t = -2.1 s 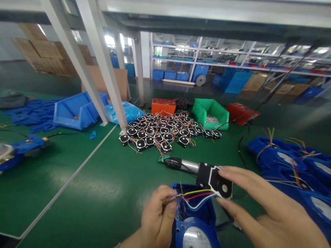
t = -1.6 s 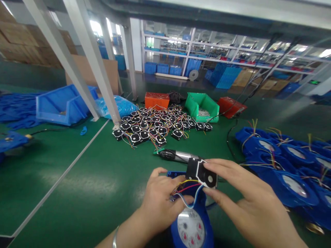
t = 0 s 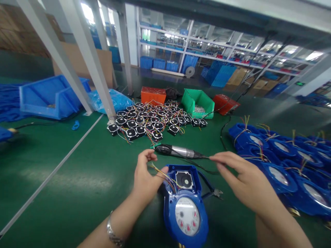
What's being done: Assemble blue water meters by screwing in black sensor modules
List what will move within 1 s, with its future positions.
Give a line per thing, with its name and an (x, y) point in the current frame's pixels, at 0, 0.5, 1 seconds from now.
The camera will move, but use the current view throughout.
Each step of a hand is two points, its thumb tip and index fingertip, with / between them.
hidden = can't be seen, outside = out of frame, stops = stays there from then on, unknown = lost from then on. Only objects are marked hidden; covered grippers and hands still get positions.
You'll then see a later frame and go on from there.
left hand: (164, 167)/(155, 153) (190, 182)/(195, 171) (188, 185)/(195, 172)
right hand: (213, 166)/(203, 163) (187, 167)/(181, 155) (180, 152)/(182, 148)

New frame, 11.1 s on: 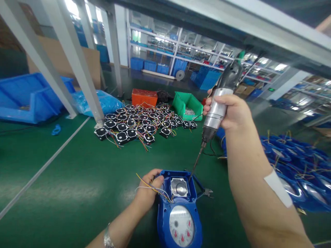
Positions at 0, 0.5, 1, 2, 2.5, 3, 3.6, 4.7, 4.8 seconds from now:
black sensor module with wires: (179, 187) (179, 187) (179, 187) (182, 194) (178, 186) (185, 179) hidden hidden hidden
blue water meter: (179, 213) (179, 212) (179, 211) (181, 200) (181, 208) (187, 204) (191, 206) (190, 205) (193, 207)
silver and black electric screwdriver: (218, 107) (179, 147) (185, 153) stops
left hand: (166, 175)/(167, 176) (167, 176)/(166, 176) (164, 176)/(164, 176) (166, 183)/(167, 177) (164, 176)/(164, 174) (177, 194)/(171, 169) (184, 196)/(177, 185) (175, 192)/(171, 184) (175, 192)/(171, 184)
right hand: (215, 99)/(210, 92) (178, 152)/(177, 146) (184, 168)/(180, 160) (204, 204)/(180, 176) (195, 190)/(179, 171) (195, 206)/(189, 174) (205, 206)/(198, 180) unknown

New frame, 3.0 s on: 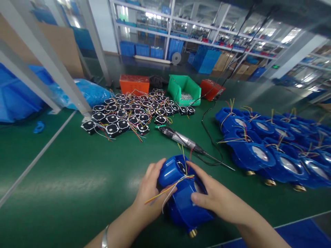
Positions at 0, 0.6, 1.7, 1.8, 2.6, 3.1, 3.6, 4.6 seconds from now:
black sensor module with wires: (182, 167) hidden hidden hidden hidden hidden (177, 168) (171, 167)
blue water meter: (184, 193) (188, 195) (185, 195) (190, 196) (182, 193) (173, 189) (174, 193) (168, 190)
left hand: (173, 184)/(166, 159) (180, 185)/(174, 175) (169, 183)/(166, 175) (169, 183)/(166, 175) (169, 180)/(168, 169) (166, 173)/(164, 164) (169, 175)/(168, 170) (166, 177)/(151, 153)
right hand: (191, 197)/(186, 162) (203, 195)/(196, 168) unknown

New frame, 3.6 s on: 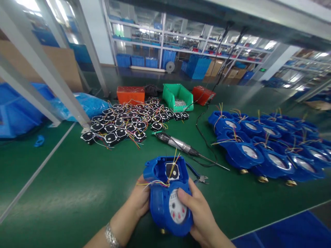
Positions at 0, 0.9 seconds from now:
left hand: (164, 178)/(164, 174) (162, 179)/(148, 158)

